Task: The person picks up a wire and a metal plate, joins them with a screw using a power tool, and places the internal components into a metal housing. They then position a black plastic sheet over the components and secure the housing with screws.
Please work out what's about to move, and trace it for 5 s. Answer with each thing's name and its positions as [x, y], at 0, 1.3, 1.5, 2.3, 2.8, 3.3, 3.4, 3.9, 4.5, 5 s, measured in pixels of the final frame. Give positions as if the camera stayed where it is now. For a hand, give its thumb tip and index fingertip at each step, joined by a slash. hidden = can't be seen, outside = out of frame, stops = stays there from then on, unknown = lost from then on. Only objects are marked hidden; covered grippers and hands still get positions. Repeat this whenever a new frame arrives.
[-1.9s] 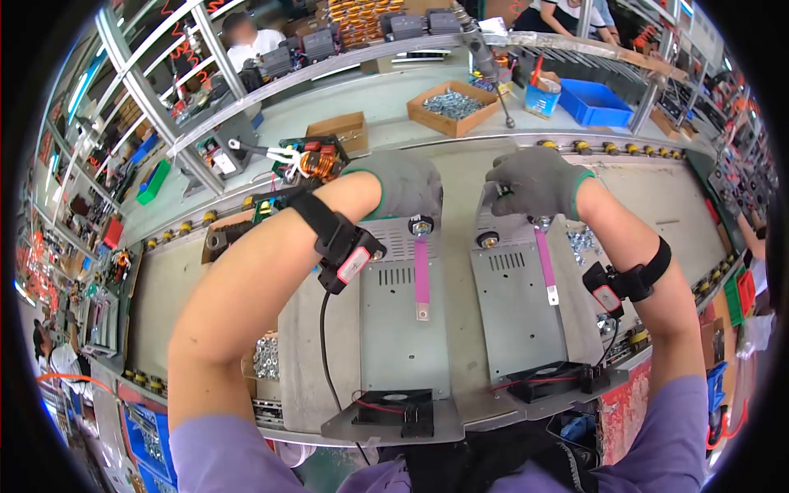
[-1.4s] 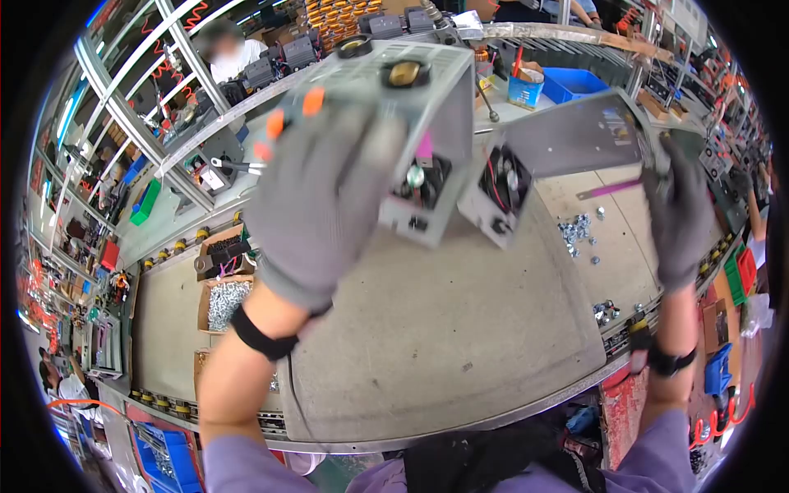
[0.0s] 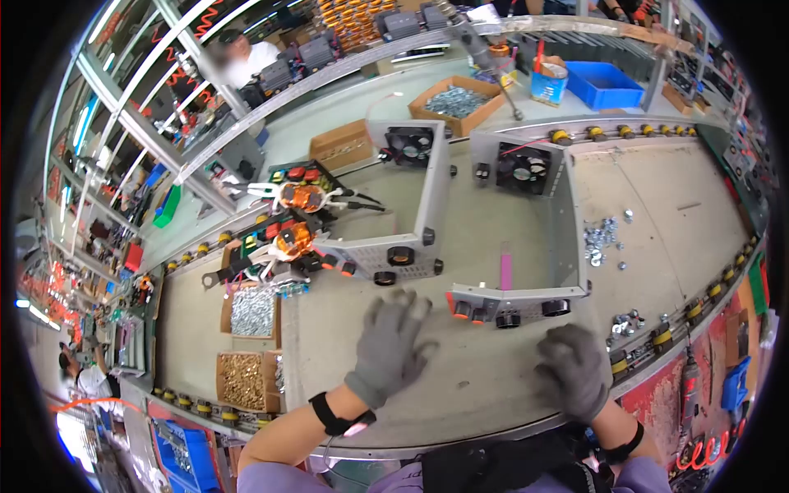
black wire with terminals: hidden hidden hidden hidden hidden hidden hidden [548, 325] [498, 341] [498, 341]
black wire with yellow connector: hidden hidden hidden hidden hidden hidden hidden [553, 316] [488, 323] [488, 323]
red and grey pneumatic screwdriver: [689, 388] [689, 388] [689, 388] [689, 388] [689, 388] [689, 388] [689, 388] [692, 385] [695, 382] [586, 393]
left hand: [434, 347]/[426, 301] [561, 359]/[579, 311] [572, 356]/[591, 307] [571, 352]/[592, 308] [570, 354]/[589, 311] [614, 384]/[632, 340] [652, 378]/[664, 339] [487, 364]/[488, 328] [358, 338]/[355, 317] [351, 318]/[349, 306]
right hand: [551, 363]/[554, 335] [715, 394]/[720, 389] unknown

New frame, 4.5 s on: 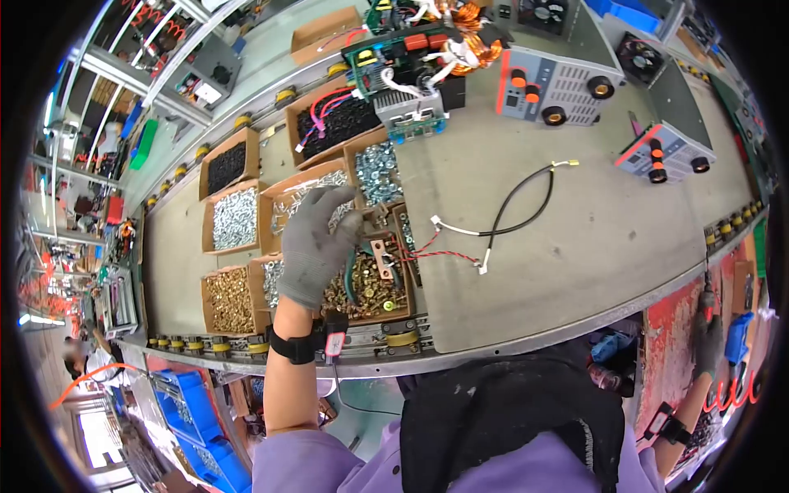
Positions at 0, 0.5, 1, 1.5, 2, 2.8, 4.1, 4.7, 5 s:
red and grey pneumatic screwdriver: [706, 314] [622, 292] [526, 285] [528, 285] [523, 283] [526, 294] [580, 271] [597, 243] [588, 268]
copper shunt plate with red twisted lead: [383, 259] [383, 259] [383, 259] [383, 259] [383, 259] [383, 259] [294, 91] outside outside
brass bolt with washer: hidden hidden hidden hidden hidden [437, 240] [498, 185] [517, 156] [503, 237]
left hand: [358, 217]/[352, 192] [347, 201]/[344, 188] [317, 219]/[316, 213] [332, 281]/[326, 276] [345, 242]/[351, 231] [426, 234]/[447, 216] [260, 112]/[276, 127] [357, 17]/[366, 23] outside
right hand: [702, 318]/[709, 315] [603, 312]/[610, 281] [514, 309]/[519, 270] [515, 308]/[518, 269] [510, 310]/[519, 269] [510, 318]/[513, 288] [565, 290]/[563, 263] [587, 260]/[584, 237] [582, 291]/[592, 253]

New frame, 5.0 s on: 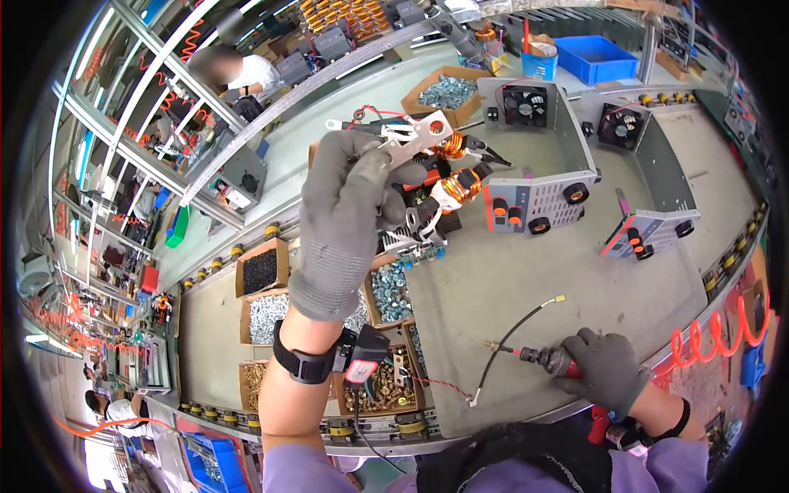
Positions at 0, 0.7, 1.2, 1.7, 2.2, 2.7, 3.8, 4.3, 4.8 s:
red and grey pneumatic screwdriver: [567, 364] [552, 380] [552, 380] [552, 380] [552, 380] [552, 380] [542, 370] [532, 373] [522, 362]
copper shunt plate with red twisted lead: [414, 138] [353, 224] [455, 296] hidden hidden hidden [489, 290] [483, 276] [459, 267]
brass bolt with washer: [492, 345] [498, 384] [498, 384] [498, 384] [498, 384] [498, 384] [482, 304] [470, 288] [450, 280]
circuit board with copper coil and heatsinks: [429, 207] [429, 207] [421, 208] [417, 208] [415, 203] [411, 206] [416, 212] [420, 212] [413, 216]
left hand: [373, 154]/[384, 156] [324, 221]/[332, 221] [441, 289]/[443, 288] [439, 290]/[449, 283] [431, 281]/[425, 282] [423, 287]/[430, 272] [471, 286]/[475, 281] [466, 281]/[471, 270] [441, 286]/[436, 254]
right hand: [559, 385]/[569, 351] [418, 202]/[391, 226] [449, 284]/[450, 276] [452, 270]/[450, 261] [457, 271]/[455, 260] [428, 282]/[432, 278] [520, 388]/[538, 368] [508, 354]/[514, 349] [503, 341]/[503, 345]

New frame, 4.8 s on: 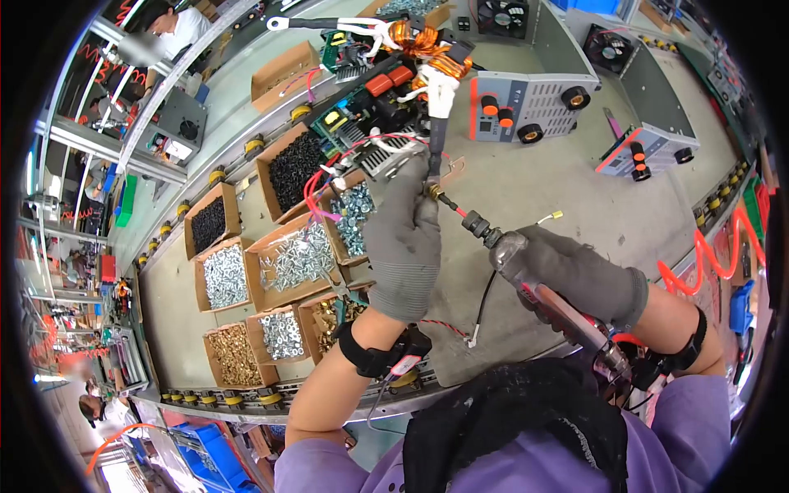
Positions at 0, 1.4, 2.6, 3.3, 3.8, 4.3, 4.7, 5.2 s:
red and grey pneumatic screwdriver: [540, 290] [514, 275] [527, 269] [559, 278] [574, 275] [579, 273] [581, 294] [556, 331]
copper shunt plate with red twisted lead: [446, 175] [429, 187] [450, 181] [487, 175] [496, 171] [500, 173] [472, 183] [472, 183]
brass bolt with washer: [435, 191] [426, 189] [436, 191] [477, 184] [488, 180] [494, 181] [467, 183] [467, 183]
circuit board with copper coil and heatsinks: [380, 121] [378, 128] [383, 111] [396, 103] [397, 107] [396, 103] [397, 129] [397, 129]
left hand: [423, 201]/[414, 160] [294, 331]/[293, 327] [414, 181]/[420, 176] [460, 166]/[464, 175] [469, 166]/[475, 164] [480, 165]/[484, 164] [395, 211]/[400, 202] [319, 324]/[317, 319]
right hand: [522, 263]/[511, 270] [499, 310]/[490, 243] [502, 307]/[499, 252] [534, 277]/[520, 273] [544, 261]/[536, 269] [548, 263]/[542, 265] [565, 341]/[563, 259] [553, 366]/[542, 303]

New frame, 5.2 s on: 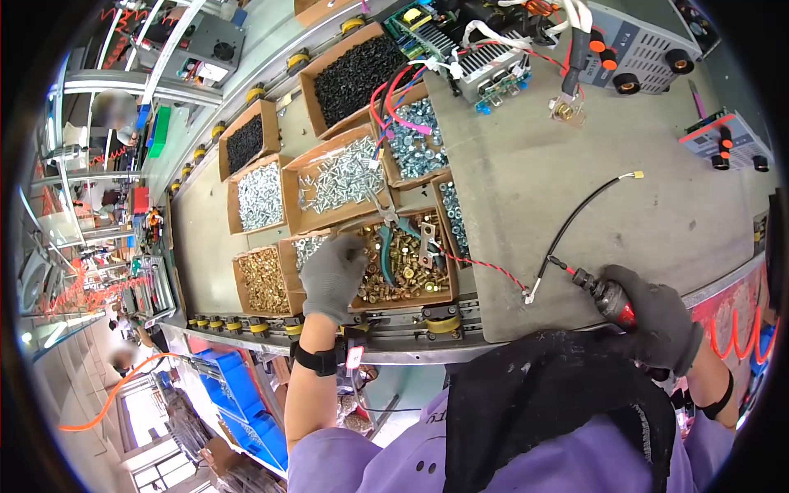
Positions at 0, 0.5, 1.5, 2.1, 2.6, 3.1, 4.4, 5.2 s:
black wire with yellow connector: [568, 221] [568, 221] [568, 221] [568, 221] [568, 92] [621, 144] hidden hidden
red and grey pneumatic screwdriver: [619, 308] [622, 309] [588, 324] [643, 298] [639, 305] [637, 310] [672, 253] [682, 254]
copper shunt plate with red twisted lead: [428, 244] [428, 244] hidden [429, 243] [431, 197] [462, 210] hidden outside
brass bolt with washer: hidden hidden [492, 264] [558, 184] [547, 193] [548, 197] [590, 129] [608, 121]
left hand: [359, 253]/[357, 247] [374, 261]/[370, 249] [489, 257]/[486, 231] [416, 242]/[427, 217] [393, 189]/[401, 189] [458, 205]/[451, 190] outside outside
right hand: [606, 346]/[611, 271] [608, 344]/[617, 271] [571, 372]/[566, 283] [614, 348]/[624, 243] [613, 361]/[619, 251] [608, 366]/[619, 253] [654, 312]/[651, 205] [663, 311]/[664, 205]

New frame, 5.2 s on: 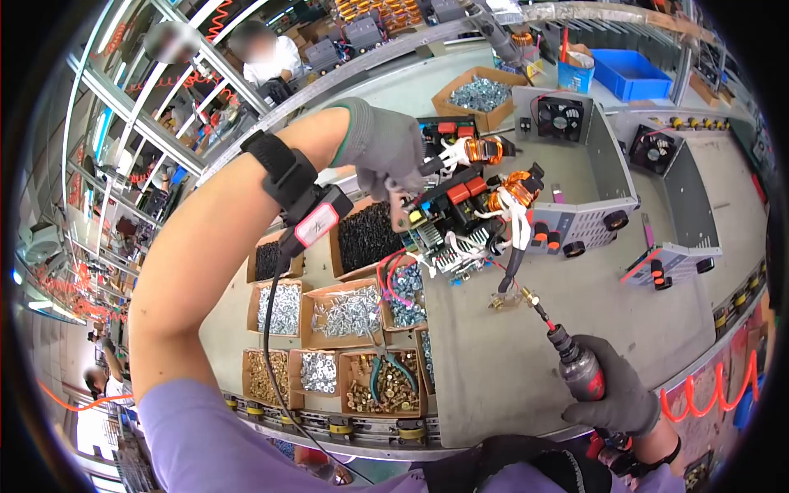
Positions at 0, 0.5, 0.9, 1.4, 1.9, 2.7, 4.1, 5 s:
red and grey pneumatic screwdriver: [584, 377] [542, 358] [560, 322] [554, 249] [491, 332] [492, 326] [543, 385] [543, 385]
copper shunt plate with red twisted lead: [399, 207] [471, 270] [470, 254] [463, 245] [433, 234] [436, 233] [383, 193] [404, 187]
brass bolt with washer: [529, 296] [481, 273] [460, 256] [440, 246] [427, 231] [432, 230] [378, 188] hidden
circuit board with copper coil and heatsinks: [462, 222] [462, 222] [462, 222] [462, 222] [462, 222] [462, 222] [482, 229] [469, 231]
circuit board with copper coil and heatsinks: [454, 148] [434, 163] [439, 161] [442, 160] [439, 159] [420, 154] [416, 150] [421, 147]
left hand: [419, 192]/[403, 192] [484, 240]/[480, 243] [482, 234]/[472, 241] [453, 223]/[453, 223] [415, 216]/[430, 214] [408, 231]/[421, 217] [355, 184]/[364, 168] [371, 156]/[394, 171]
right hand: [562, 417]/[575, 344] [516, 384]/[527, 329] [511, 357]/[537, 311] [558, 303]/[525, 226] [458, 344]/[467, 297] [450, 348]/[463, 294] [462, 248]/[464, 245] [468, 211]/[465, 201]

